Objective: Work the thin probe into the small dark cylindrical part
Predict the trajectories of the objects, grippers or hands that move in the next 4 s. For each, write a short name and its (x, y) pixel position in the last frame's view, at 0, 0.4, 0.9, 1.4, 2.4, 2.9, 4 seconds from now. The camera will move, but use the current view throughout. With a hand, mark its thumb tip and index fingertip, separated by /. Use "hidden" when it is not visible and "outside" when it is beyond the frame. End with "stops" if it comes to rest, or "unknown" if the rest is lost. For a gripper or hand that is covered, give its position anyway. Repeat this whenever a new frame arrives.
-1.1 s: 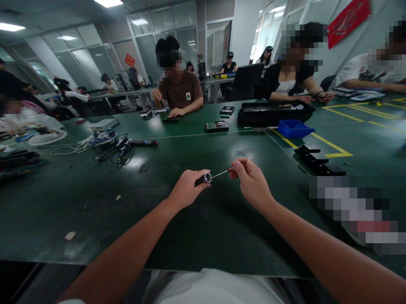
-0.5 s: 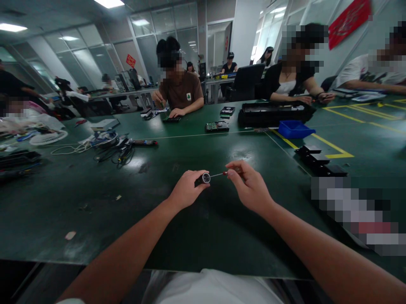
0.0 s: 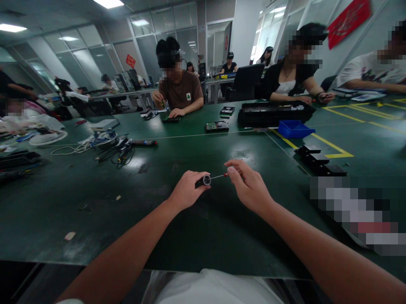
small dark cylinder with silver rim: (204, 181) (203, 181) (204, 181) (202, 178) (204, 182) (204, 181) (212, 190)
left hand: (209, 186)/(210, 175) (208, 186)/(210, 175) (209, 186)/(210, 175) (207, 184)/(208, 172) (208, 188)/(211, 176) (208, 187)/(210, 176) (219, 195)/(217, 190)
right hand: (229, 169)/(224, 167) (229, 168)/(223, 166) (231, 168)/(228, 164) (234, 161)/(231, 164) (227, 170)/(226, 171) (229, 169)/(228, 170) (235, 164)/(232, 165)

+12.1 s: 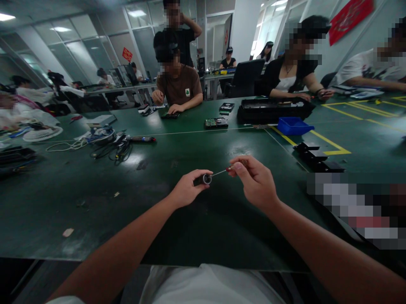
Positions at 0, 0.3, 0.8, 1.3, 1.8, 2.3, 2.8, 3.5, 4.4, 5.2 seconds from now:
right hand: (235, 164)/(230, 163) (231, 166)/(226, 165) (230, 163)/(227, 163) (227, 168)/(225, 168) (231, 167)/(223, 162) (228, 167)/(222, 161) (232, 160)/(227, 163) (232, 159)/(228, 164) (229, 163)/(223, 167) (236, 156)/(232, 163)

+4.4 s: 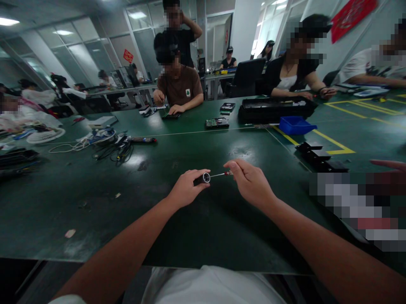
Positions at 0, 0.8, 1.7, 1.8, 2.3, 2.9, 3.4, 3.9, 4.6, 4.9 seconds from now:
right hand: (230, 164)/(223, 167) (237, 156)/(233, 163) (231, 163)/(227, 165) (232, 163)/(228, 163) (236, 157)/(232, 162) (233, 160)/(229, 164) (229, 162)/(227, 167) (228, 165)/(226, 172) (231, 166)/(225, 162) (230, 165)/(228, 160)

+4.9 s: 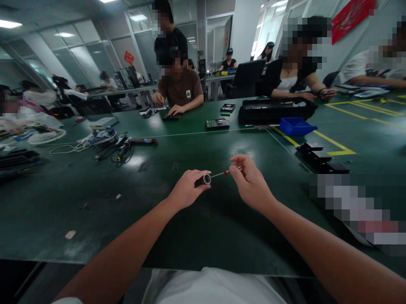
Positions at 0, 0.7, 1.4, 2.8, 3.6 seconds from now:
thin metal probe with red handle: (225, 172) (227, 170) (225, 171) (233, 164) (233, 165)
small dark cylinder with silver rim: (204, 180) (203, 178) (203, 178) (197, 172) (210, 183)
left hand: (208, 186)/(211, 173) (207, 184)/(210, 171) (208, 184)/(210, 171) (206, 174)/(205, 167) (217, 190)/(213, 186)
right hand: (230, 167)/(228, 162) (235, 160)/(231, 165) (231, 162)/(228, 166) (242, 158)/(239, 160) (241, 158)/(238, 161)

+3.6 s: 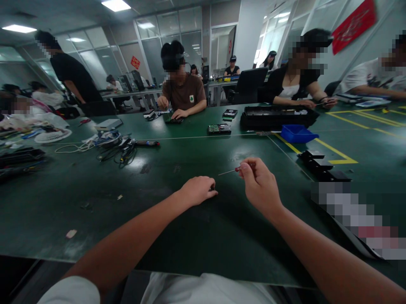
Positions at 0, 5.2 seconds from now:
left hand: (218, 194)/(214, 190) (25, 178)/(32, 176)
right hand: (242, 164)/(240, 166) (235, 167)/(233, 171)

